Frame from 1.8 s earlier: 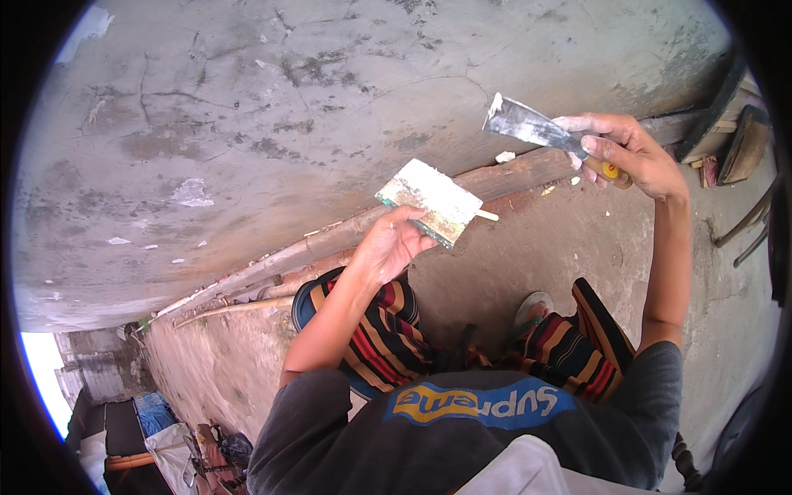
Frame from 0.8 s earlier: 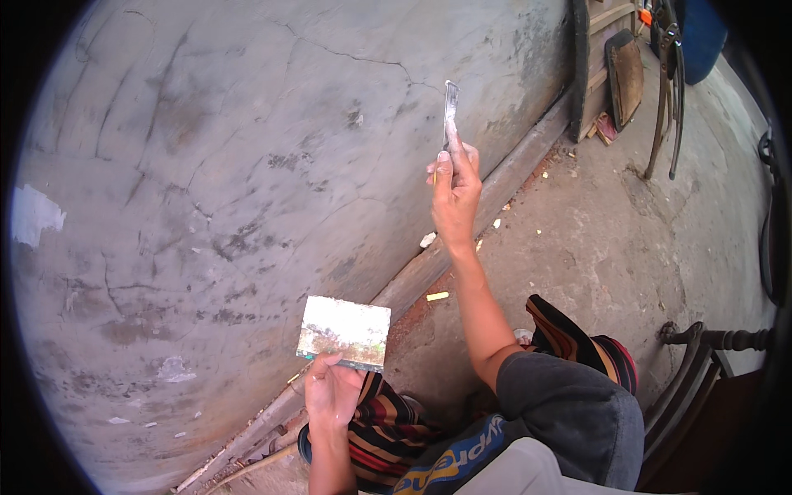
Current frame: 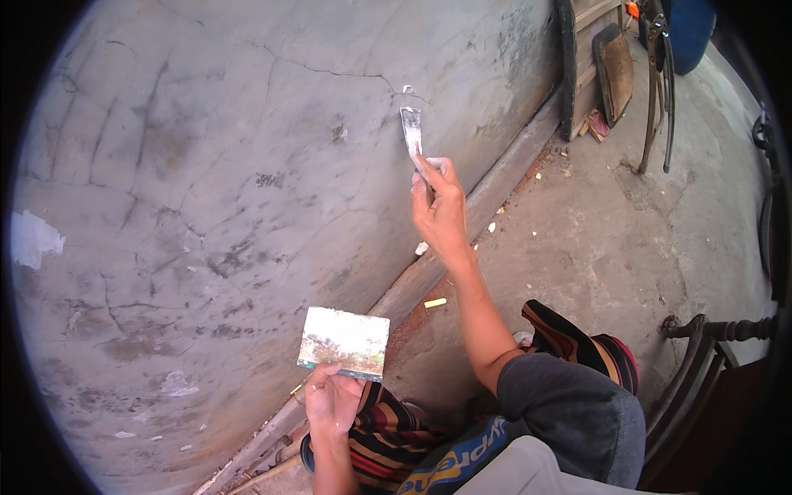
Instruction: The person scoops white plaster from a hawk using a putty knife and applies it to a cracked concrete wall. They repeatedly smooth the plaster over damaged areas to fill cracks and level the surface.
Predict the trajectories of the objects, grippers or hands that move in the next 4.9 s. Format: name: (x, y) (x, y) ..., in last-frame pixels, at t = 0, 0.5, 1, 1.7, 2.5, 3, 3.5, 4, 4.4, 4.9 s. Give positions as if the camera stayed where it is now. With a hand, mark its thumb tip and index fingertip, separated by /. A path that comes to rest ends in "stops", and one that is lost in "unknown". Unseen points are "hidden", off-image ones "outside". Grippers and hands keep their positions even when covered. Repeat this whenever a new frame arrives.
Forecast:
putty knife with wooden handle: (417, 156) (418, 150) (426, 130) (447, 163) (437, 174) (438, 175) (233, 174) (222, 173) (236, 189) (232, 228)
left hand: (336, 365)/(339, 335) (334, 365)/(340, 335) (335, 365)/(337, 333) (333, 364)/(334, 334) (335, 362)/(339, 333) (345, 360)/(349, 332) (342, 359)/(348, 330) (344, 365)/(353, 337) (343, 365)/(352, 331) (342, 361)/(353, 325)
right hand: (422, 172)/(417, 145) (426, 173)/(418, 145) (430, 157)/(423, 125) (446, 183)/(445, 157) (438, 187)/(438, 161) (440, 189)/(438, 164) (274, 188)/(220, 180) (259, 179)/(205, 179) (280, 202)/(220, 199) (272, 253)/(227, 225)

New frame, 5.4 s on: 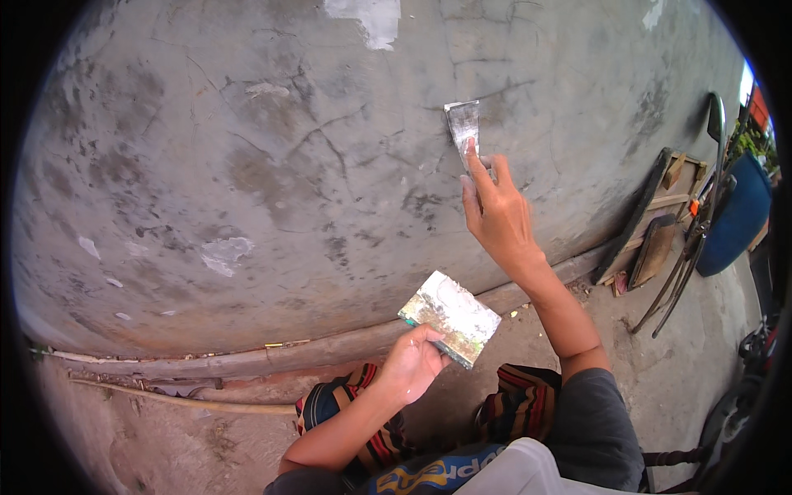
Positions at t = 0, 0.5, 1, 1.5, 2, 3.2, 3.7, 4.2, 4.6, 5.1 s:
putty knife with wooden handle: (469, 151) (479, 152) (488, 156) (446, 115) (425, 60) (465, 78) (437, 28) (409, 35) (439, 19) (445, 19)
right hand: (464, 188)/(468, 143) (487, 190)/(478, 140) (493, 203)/(489, 151) (499, 148)/(436, 118) (488, 85)/(420, 68) (525, 127)/(466, 83) (508, 58)/(433, 41) (501, 62)/(418, 46) (527, 32)/(452, 25) (530, 40)/(455, 26)

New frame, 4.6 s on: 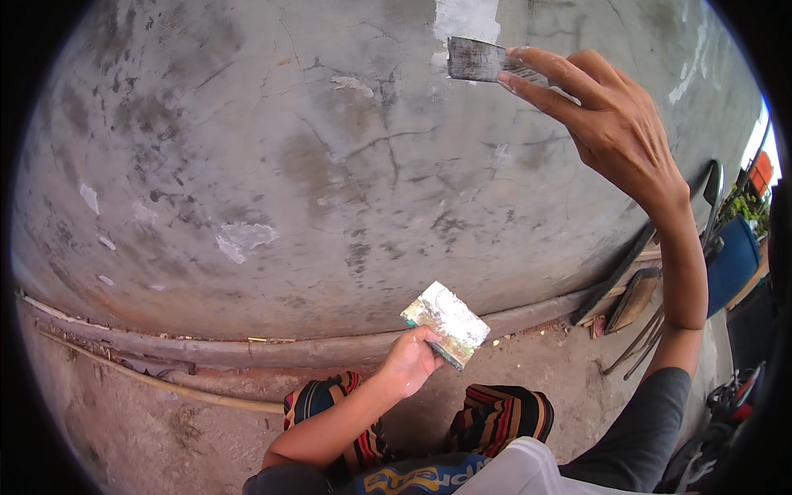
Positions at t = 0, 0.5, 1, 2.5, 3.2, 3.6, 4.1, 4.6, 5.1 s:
putty knife with wooden handle: (510, 66) (516, 67) (520, 78) (475, 104) (489, 147) (497, 128) (506, 135) (517, 102) (510, 98)
right hand: (574, 93)/(521, 75) (574, 100)/(524, 77) (578, 140)/(522, 88) (491, 159)/(470, 114) (497, 189)/(484, 148) (513, 175)/(491, 132) (520, 177)/(499, 137) (555, 134)/(515, 118) (551, 129)/(511, 113)

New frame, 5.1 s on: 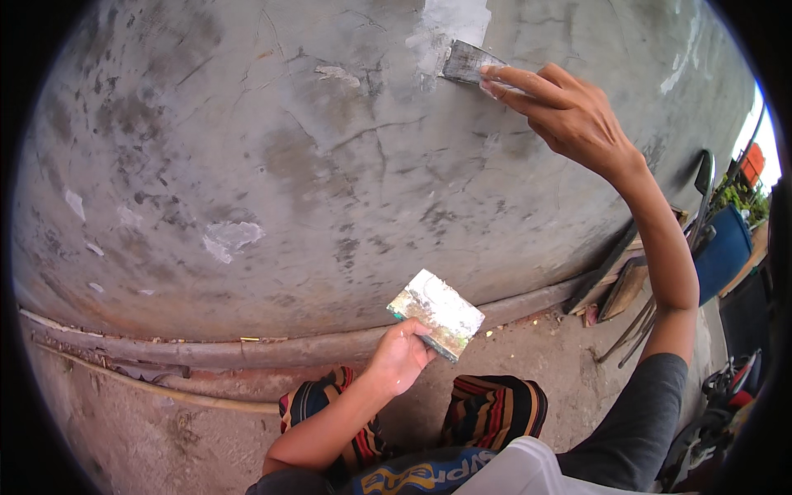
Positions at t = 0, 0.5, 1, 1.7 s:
putty knife with wooden handle: (493, 72) (491, 62) (507, 252) (447, 317)
plaster-covered rectangular hawk: (436, 314) (437, 316) (424, 313) (402, 336)
left hand: (428, 328)/(438, 307) (430, 327)/(439, 306) (418, 329)/(410, 304) (394, 335)/(392, 328)
right hand: (538, 103)/(494, 86) (543, 96)/(492, 77) (513, 267)/(503, 249) (458, 320)/(453, 317)

